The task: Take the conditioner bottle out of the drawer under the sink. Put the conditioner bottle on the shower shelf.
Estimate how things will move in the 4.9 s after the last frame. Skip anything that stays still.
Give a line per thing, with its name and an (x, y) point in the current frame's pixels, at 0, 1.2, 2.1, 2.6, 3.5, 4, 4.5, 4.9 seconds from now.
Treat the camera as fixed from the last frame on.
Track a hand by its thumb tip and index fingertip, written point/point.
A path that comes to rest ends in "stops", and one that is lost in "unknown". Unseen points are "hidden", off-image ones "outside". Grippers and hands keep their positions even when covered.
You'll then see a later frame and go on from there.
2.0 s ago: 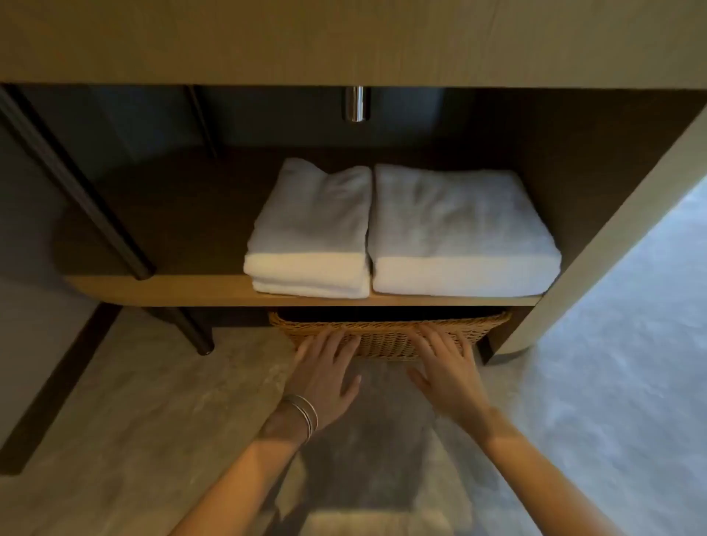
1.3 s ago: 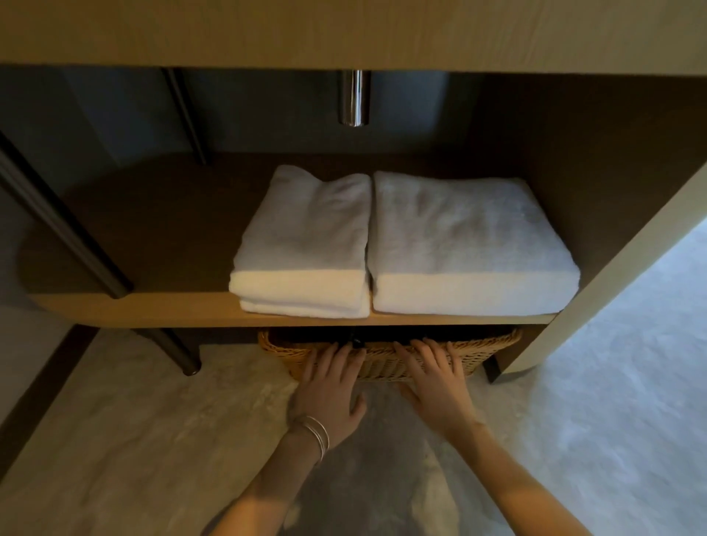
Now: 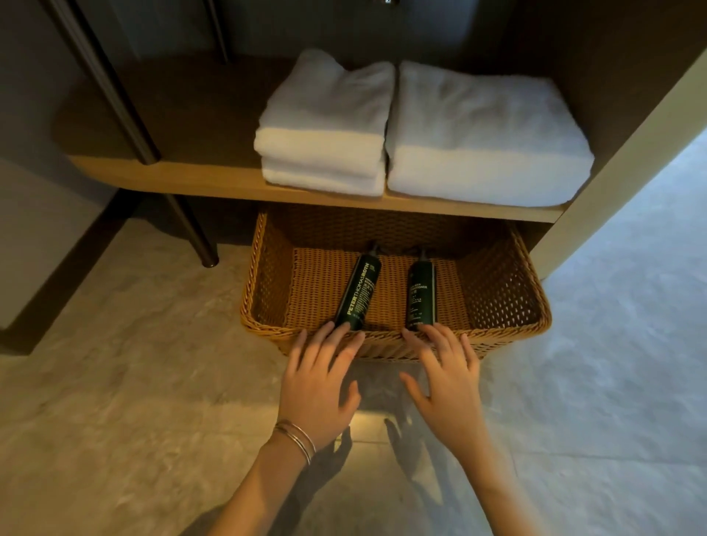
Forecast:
brown wicker basket: (392, 285) (393, 316) stops
green conditioner pump bottle: (421, 293) (421, 293) (422, 343) (415, 333) (430, 314) (431, 287) hidden hidden
left hand: (356, 383)/(360, 333) (355, 446)/(360, 394) (348, 369)/(344, 340) (346, 363)/(344, 341) (338, 367)/(332, 335) (280, 351)/(283, 297) unknown
right hand: (403, 368)/(407, 331) (412, 429)/(407, 391) (400, 354)/(438, 305) (399, 344)/(415, 295) (409, 322)/(425, 262) (398, 316)/(412, 211) unknown

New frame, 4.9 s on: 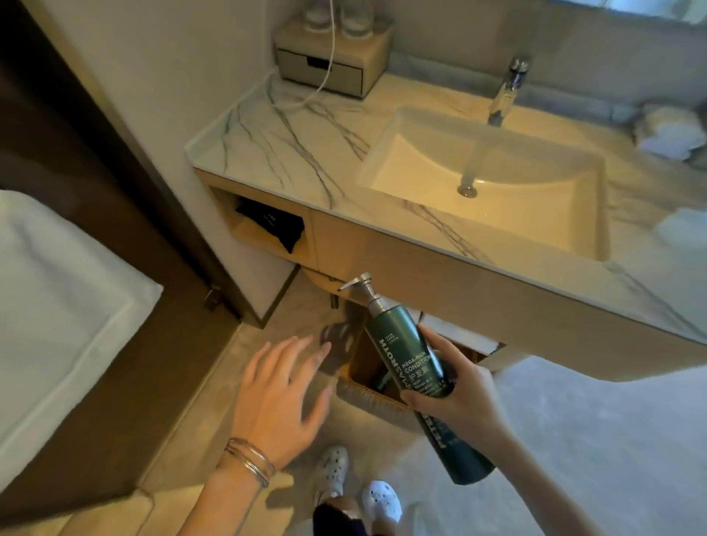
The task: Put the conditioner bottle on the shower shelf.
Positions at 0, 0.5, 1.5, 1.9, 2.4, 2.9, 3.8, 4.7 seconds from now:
green conditioner pump bottle: (424, 385) (392, 448) outside outside hidden hidden hidden hidden
left hand: (331, 379)/(323, 351) (273, 533)/(250, 485) unknown
right hand: (401, 396)/(420, 324) (379, 471)/(357, 379) outside outside unknown

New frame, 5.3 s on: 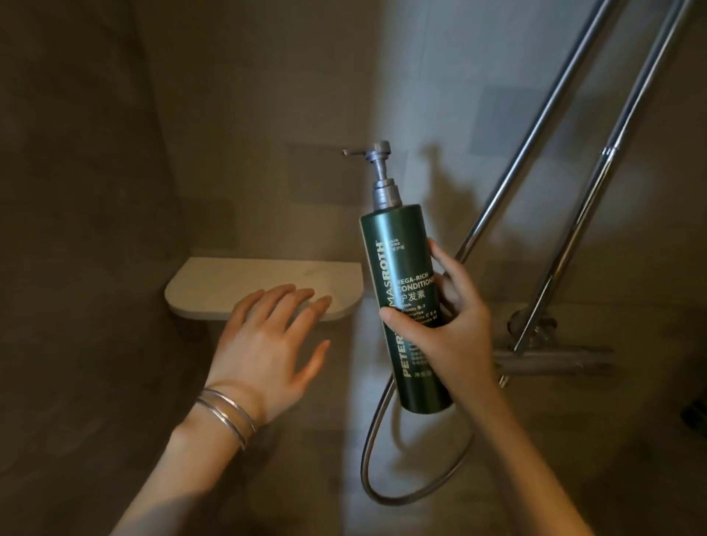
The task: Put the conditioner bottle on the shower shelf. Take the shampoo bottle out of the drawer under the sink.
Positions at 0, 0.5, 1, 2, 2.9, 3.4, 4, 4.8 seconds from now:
green conditioner pump bottle: (404, 296) (363, 221) (356, 206) (344, 196) (327, 225) (327, 225) (327, 225) hidden
left hand: (322, 339)/(315, 306) (317, 347)/(312, 306) (318, 360)/(315, 303) (316, 367)/(317, 304) (314, 384)/(311, 332) outside outside unknown
right hand: (378, 319)/(423, 240) (342, 243)/(387, 177) (334, 226)/(380, 164) (319, 212)/(374, 166) (377, 371)/(376, 332) outside outside unknown

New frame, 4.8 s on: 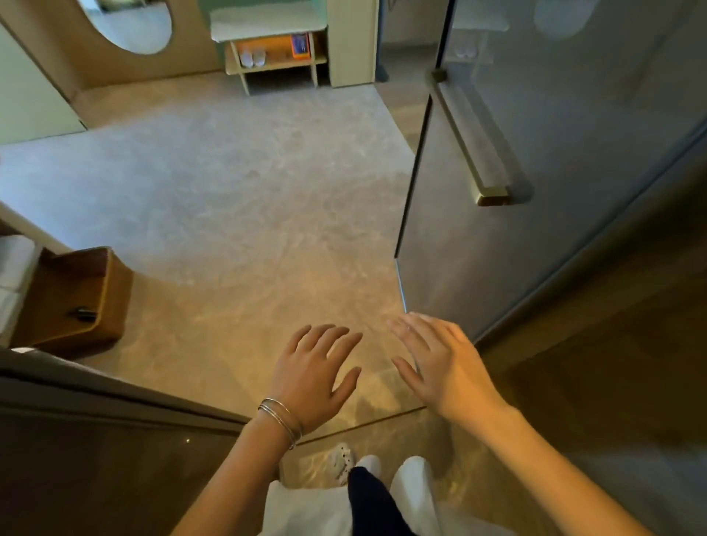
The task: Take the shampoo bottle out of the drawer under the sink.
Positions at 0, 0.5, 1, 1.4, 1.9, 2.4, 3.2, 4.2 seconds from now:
left hand: (358, 368)/(358, 340) (273, 356)/(272, 336) (243, 254)/(237, 246) (236, 217)/(226, 212) (190, 178)/(182, 175) (131, 152)/(122, 153) (67, 121)/(52, 130) outside
right hand: (394, 357)/(392, 325) (311, 329)/(304, 305) (276, 222)/(267, 213) (261, 187)/(246, 176) (214, 157)/(203, 153) (142, 122)/(129, 121) (73, 106)/(55, 108) outside

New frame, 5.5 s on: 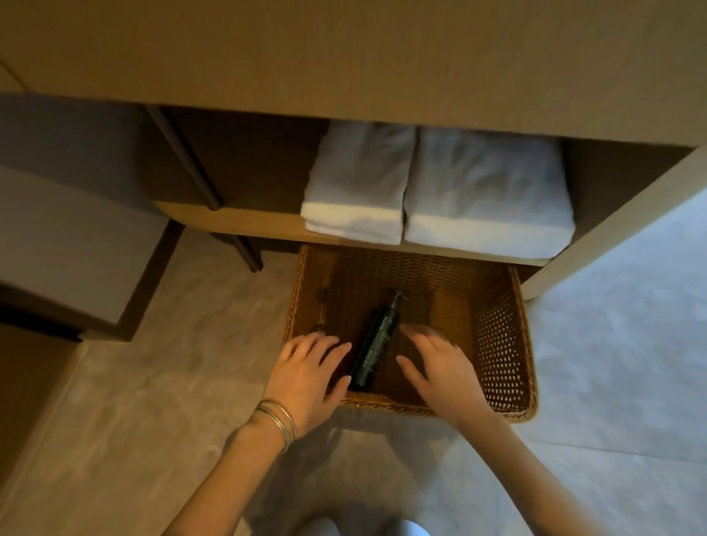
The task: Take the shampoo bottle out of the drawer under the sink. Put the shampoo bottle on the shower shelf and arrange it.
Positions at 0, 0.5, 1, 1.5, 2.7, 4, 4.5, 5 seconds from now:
green shampoo pump bottle: (376, 344) (376, 344) (372, 338) (371, 339) (411, 354) hidden hidden hidden
right hand: (398, 355)/(400, 325) (376, 348)/(381, 322) (367, 347)/(377, 315) (357, 350)/(377, 306) (401, 379)/(410, 318) unknown

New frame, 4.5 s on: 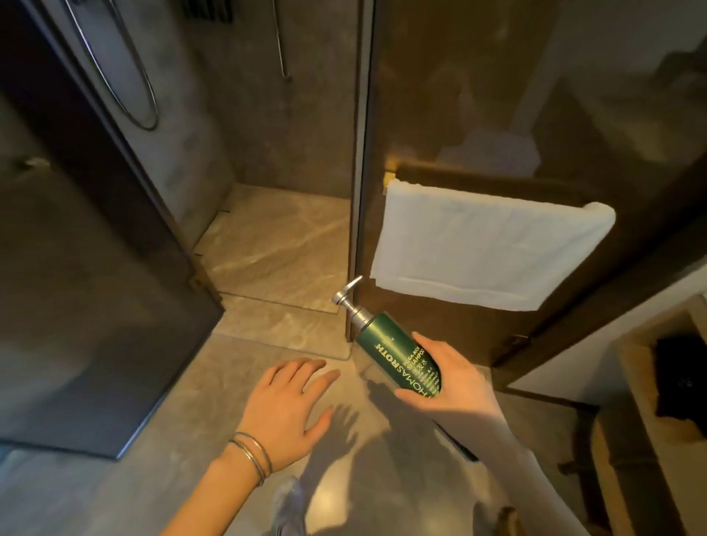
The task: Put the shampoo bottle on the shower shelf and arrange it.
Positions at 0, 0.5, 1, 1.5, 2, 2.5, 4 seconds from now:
green shampoo pump bottle: (411, 374) (247, 241) (231, 144) (215, 34) outside outside outside
left hand: (332, 412)/(334, 379) (189, 283)/(195, 260) (180, 178)/(180, 164) (171, 57)/(162, 49) outside outside outside
right hand: (390, 390)/(407, 327) (225, 255)/(248, 199) (214, 148)/(223, 107) (197, 35)/outside outside outside outside

